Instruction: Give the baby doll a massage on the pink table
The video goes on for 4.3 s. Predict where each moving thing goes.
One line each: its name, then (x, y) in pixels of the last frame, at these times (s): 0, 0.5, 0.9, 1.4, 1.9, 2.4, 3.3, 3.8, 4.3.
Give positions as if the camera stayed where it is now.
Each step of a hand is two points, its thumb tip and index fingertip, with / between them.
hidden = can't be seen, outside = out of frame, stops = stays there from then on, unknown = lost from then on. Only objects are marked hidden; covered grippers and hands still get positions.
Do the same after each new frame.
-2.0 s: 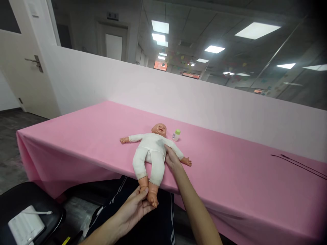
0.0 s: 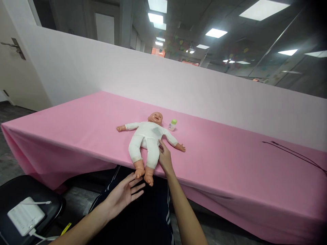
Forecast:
left hand: (137, 175)/(137, 174) (136, 156)/(132, 145) (153, 129)/(150, 123) (151, 134)/(148, 128) (153, 135)/(150, 129) (152, 134)/(146, 126) outside outside (1, 223)/outside

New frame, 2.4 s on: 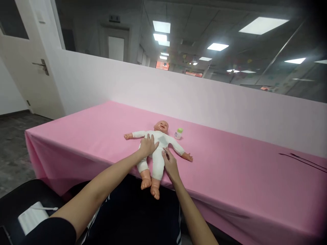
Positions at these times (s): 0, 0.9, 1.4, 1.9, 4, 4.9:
left hand: (159, 142)/(152, 134) outside outside (12, 227)/outside (94, 226)/outside (177, 122)/(182, 129)
right hand: (163, 151)/(162, 147) (162, 151)/(162, 147) (162, 151)/(161, 147) (161, 150)/(162, 147) (163, 151)/(162, 148) (182, 135)/(181, 130)

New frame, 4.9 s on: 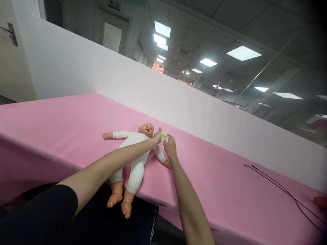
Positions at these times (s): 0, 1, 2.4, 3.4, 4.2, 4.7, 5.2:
baby doll in white suit: (134, 150) (134, 150) (136, 155) (138, 157) (139, 155) (136, 154) (133, 153)
left hand: (162, 125)/(167, 133) (150, 137)/(165, 140) (150, 122)/(150, 124) (146, 122)/(148, 124) (147, 130)/(146, 126) (145, 130)/(145, 126) (146, 131)/(143, 126)
right hand: (165, 140)/(165, 134) (148, 144)/(157, 129) (153, 127)/(152, 126) (155, 129)/(154, 129) (148, 133)/(154, 131) stops

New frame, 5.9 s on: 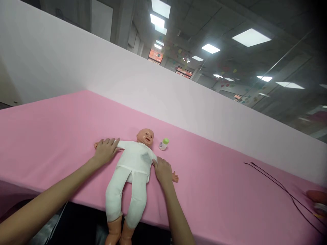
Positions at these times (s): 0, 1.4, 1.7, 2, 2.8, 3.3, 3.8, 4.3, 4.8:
left hand: (120, 148)/(119, 141) (130, 149)/(132, 146) unknown
right hand: (154, 159)/(154, 162) (149, 160)/(148, 155) (172, 154)/(171, 154) (153, 160)/(152, 155) (166, 156)/(168, 151) (149, 162)/(146, 158) (164, 157)/(166, 151) (153, 160)/(152, 154) (159, 160)/(160, 153)

